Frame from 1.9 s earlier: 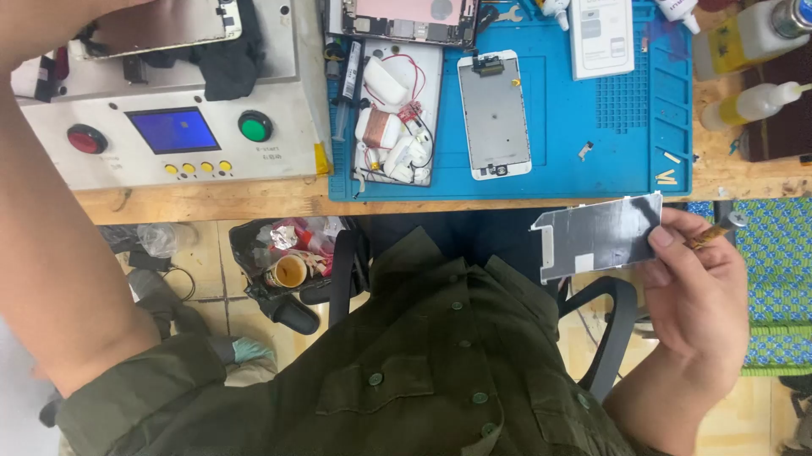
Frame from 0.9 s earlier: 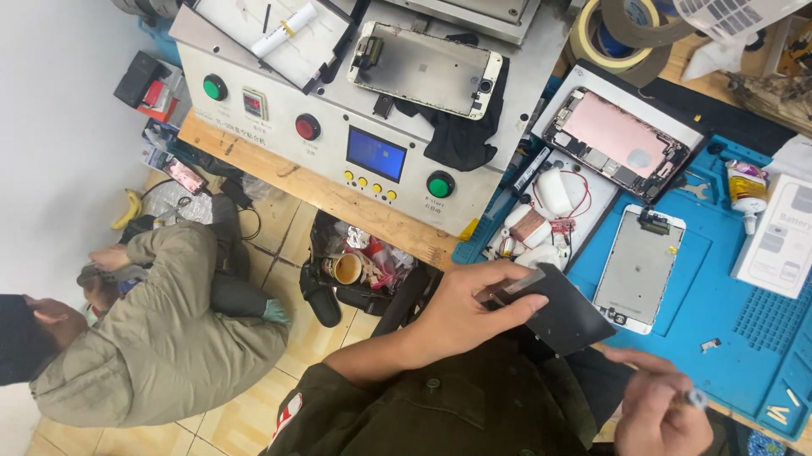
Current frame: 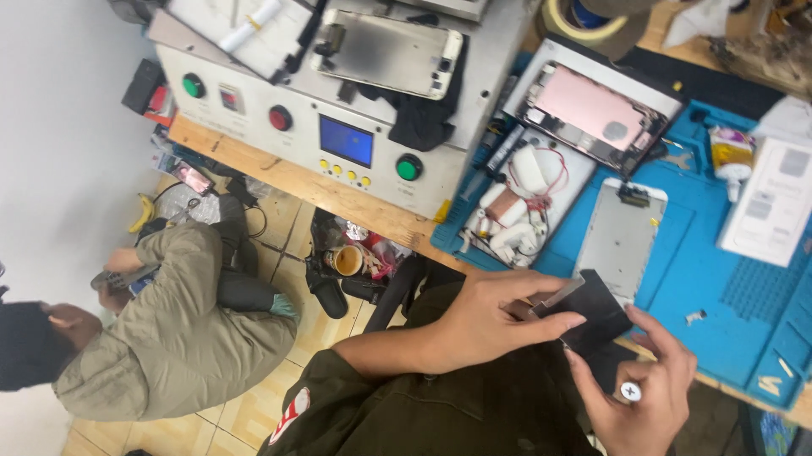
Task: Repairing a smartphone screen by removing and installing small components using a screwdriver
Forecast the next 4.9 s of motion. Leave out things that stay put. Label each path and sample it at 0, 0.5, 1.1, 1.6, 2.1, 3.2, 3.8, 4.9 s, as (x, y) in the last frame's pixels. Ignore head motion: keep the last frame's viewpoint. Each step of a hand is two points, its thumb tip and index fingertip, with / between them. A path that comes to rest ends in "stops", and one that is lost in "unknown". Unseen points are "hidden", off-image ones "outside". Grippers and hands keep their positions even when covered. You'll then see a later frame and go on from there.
dark metal screen backplate: (586, 312) (685, 347) (698, 332) (642, 258) (629, 250) (637, 249) (631, 243) (631, 241)
yellow precision screwdriver: (629, 393) (722, 451) (727, 407) (641, 307) (635, 289) (655, 285) (618, 285) (616, 281)
left hand: (570, 321)/(574, 286) (590, 296)/(610, 269) (588, 302)/(605, 275) (582, 305)/(600, 286) (570, 304)/(583, 281) (561, 306)/(564, 297) (568, 313)/(572, 307) (568, 313)/(571, 307)
right hand: (574, 350)/(623, 388) (652, 384)/(700, 434) (655, 370)/(711, 414) (608, 296)/(650, 330) (595, 279)/(640, 310) (607, 288)/(643, 318) (592, 274)/(631, 307) (587, 273)/(631, 304)

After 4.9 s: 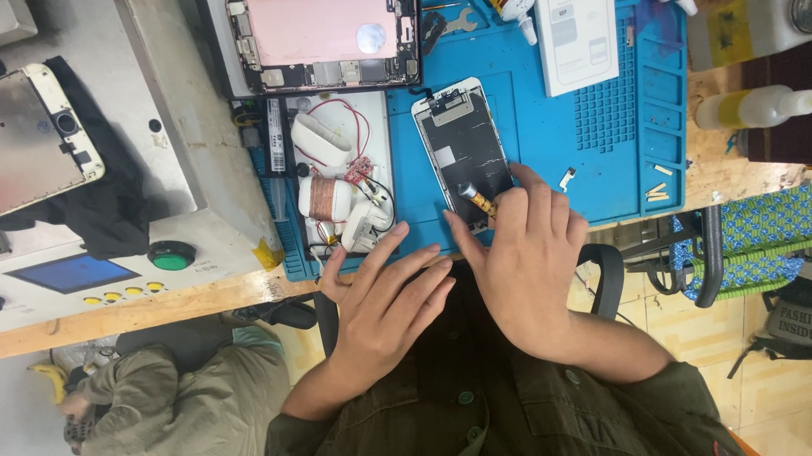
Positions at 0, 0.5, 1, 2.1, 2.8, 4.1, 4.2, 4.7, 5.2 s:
yellow precision screwdriver: (478, 200) (477, 199) (575, 194) (521, 219) (510, 210) (531, 71) (531, 73) (522, 63) (522, 58)
left hand: (449, 275)/(448, 268) (451, 266)/(444, 252) (443, 199)/(451, 174) (465, 204)/(473, 170) (472, 185)/(476, 149) (474, 194)/(477, 147) (469, 194)/(478, 148) (466, 193)/(478, 148) (459, 192)/(474, 146)
right hand: (449, 210)/(504, 215) (447, 210)/(503, 216) (562, 191)/(570, 204) (524, 221)/(535, 230) (503, 211)/(526, 218) (493, 104)/(535, 108) (492, 102)/(526, 107) (489, 85)/(512, 84) (486, 82)/(517, 87)

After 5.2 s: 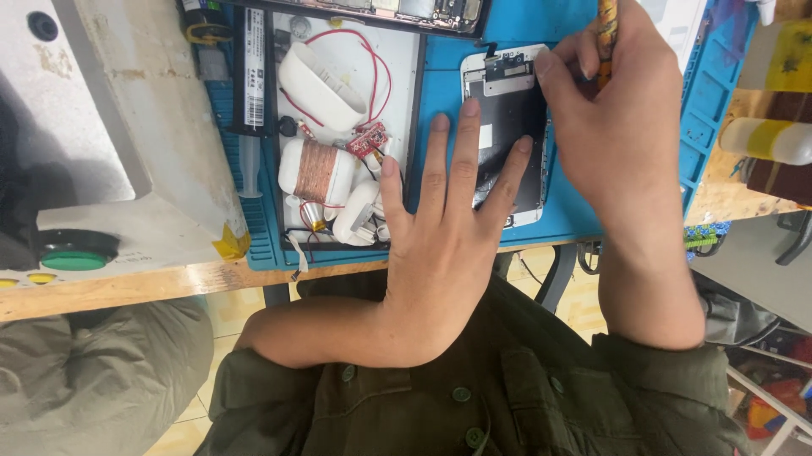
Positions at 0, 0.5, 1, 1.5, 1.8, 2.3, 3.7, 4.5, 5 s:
dark metal screen backplate: (507, 139) (506, 142) (510, 146) (538, 172) (521, 161) (529, 256) (505, 276) (532, 315) (537, 322)
white phone screen assembly: (505, 138) (505, 138) (505, 138) (505, 138) (502, 145) (503, 227) (475, 241) (472, 239) (482, 250)
yellow precision screwdriver: (606, 35) (602, 39) (618, 37) (545, 215) (500, 183) (556, 278) (633, 253) (609, 249) (601, 248)
left hand: (484, 186)/(523, 138) (488, 182)/(520, 136) (503, 187)/(522, 132) (465, 193)/(513, 142) (486, 304)/(536, 286) (457, 260)/(510, 171) (433, 238)/(484, 204) (416, 236)/(483, 216) (427, 252)/(491, 230)
right hand: (545, 53)/(594, 73) (553, 63)/(597, 81) (560, 74)/(606, 94) (500, 225)/(564, 245) (470, 206)/(531, 215) (492, 298)/(563, 284) (549, 247)/(580, 233) (569, 254)/(597, 233) (564, 254)/(591, 234)

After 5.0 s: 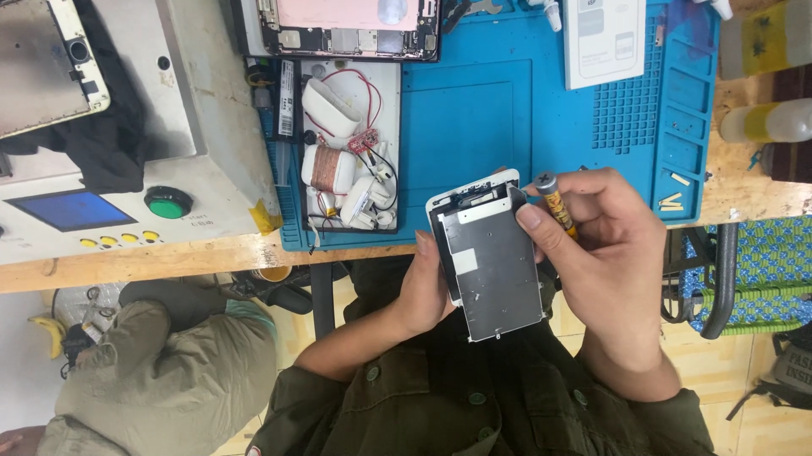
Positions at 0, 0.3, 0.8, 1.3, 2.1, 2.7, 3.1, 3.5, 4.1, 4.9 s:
dark metal screen backplate: (492, 267) (490, 267) (491, 265) (490, 265) (481, 240) (464, 230) (463, 232) (449, 246) (453, 254) (447, 249)
white phone screen assembly: (478, 237) (482, 240) (483, 241) (483, 241) (460, 239) (444, 229) (443, 230) (450, 231) (453, 238) (445, 244)
yellow precision screwdriver: (556, 205) (552, 210) (550, 212) (549, 214) (540, 170) (527, 161) (524, 164) (506, 196) (504, 206) (514, 207)
left hand: (421, 233)/(486, 219) (426, 241)/(493, 226) (453, 250)/(487, 228) (482, 258)/(500, 225) (461, 240)/(483, 181) (444, 226)/(469, 172) (444, 223)/(470, 171) (453, 232)/(471, 191) (448, 239)/(469, 208) (435, 238)/(474, 210)
right hand: (524, 213)/(545, 192) (521, 218)/(543, 199) (521, 222)/(545, 202) (521, 221)/(544, 203) (516, 181)/(537, 155) (505, 173)/(524, 150) (502, 174)/(522, 153) (484, 197)/(502, 175) (479, 207)/(494, 191) (490, 212)/(506, 196)

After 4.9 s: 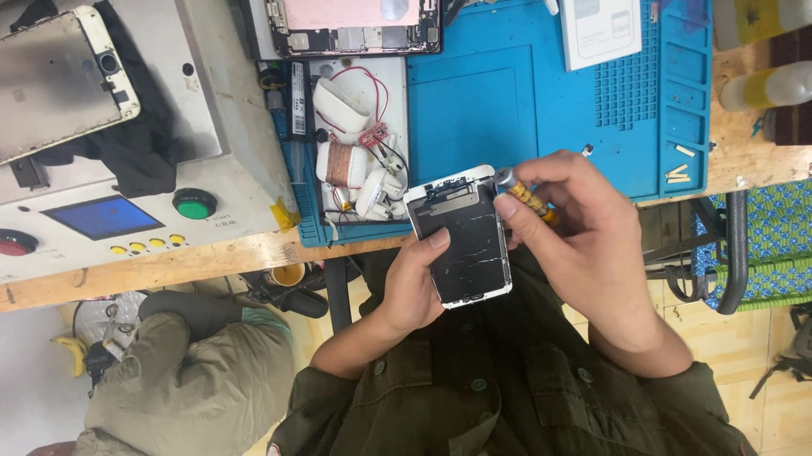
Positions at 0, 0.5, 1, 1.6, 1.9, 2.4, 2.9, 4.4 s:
dark metal screen backplate: (462, 241) (449, 225) (449, 217) (451, 213) (455, 211) (462, 225) (472, 213) (555, 194)
white phone screen assembly: (459, 237) (448, 221) (449, 213) (449, 209) (453, 208) (461, 223) (471, 212) (551, 188)
yellow precision screwdriver: (525, 195) (565, 262) (545, 274) (540, 254) (542, 251) (548, 263) (550, 255) (600, 206)
left hand: (449, 231)/(484, 202) (432, 219)/(471, 185) (429, 210)/(466, 178) (436, 207)/(473, 171) (449, 217)/(476, 170) (476, 254)/(483, 189) (477, 246)/(470, 162) (522, 255)/(508, 198)
right hand: (502, 201)/(517, 185) (535, 271)/(551, 246) (517, 296)/(532, 255) (512, 269)/(532, 241) (516, 270)/(531, 237) (520, 278)/(524, 247) (530, 267)/(528, 229) (559, 227)/(591, 197)

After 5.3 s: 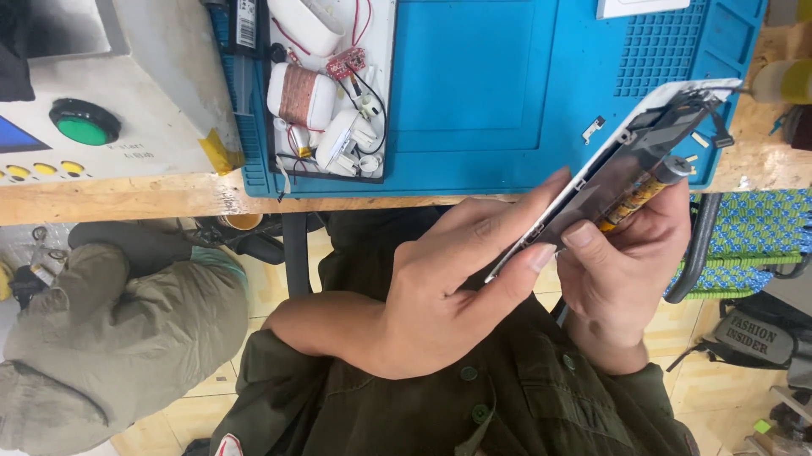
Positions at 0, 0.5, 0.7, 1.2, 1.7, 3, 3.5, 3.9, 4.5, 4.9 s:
dark metal screen backplate: (615, 184) (617, 184) (612, 179) (585, 171) (588, 167) (606, 132) (500, 124) (502, 116) stops
white phone screen assembly: (606, 175) (608, 177) (604, 173) (581, 165) (587, 162) (606, 129) (500, 125) (502, 117) stops
yellow precision screwdriver: (644, 193) (649, 197) (648, 196) (644, 192) (641, 185) (665, 154) (560, 156) (557, 214) (520, 223) (513, 226)
left hand: (537, 248)/(547, 189) (539, 240)/(541, 192) (538, 252)/(539, 189) (493, 233)/(499, 189) (493, 246)/(505, 181) (508, 256)/(494, 206) (449, 215)/(435, 172) (450, 212)/(439, 178) (451, 209)/(442, 178) (452, 209)/(446, 175)
right hand: (574, 225)/(627, 163) (576, 225)/(639, 159) (580, 224)/(635, 168) (569, 215)/(640, 139) (571, 210)/(627, 158) (612, 174)/(640, 137) (527, 171)/(531, 128) (509, 205)/(553, 199) (494, 198)/(534, 209) (494, 199)/(528, 206)

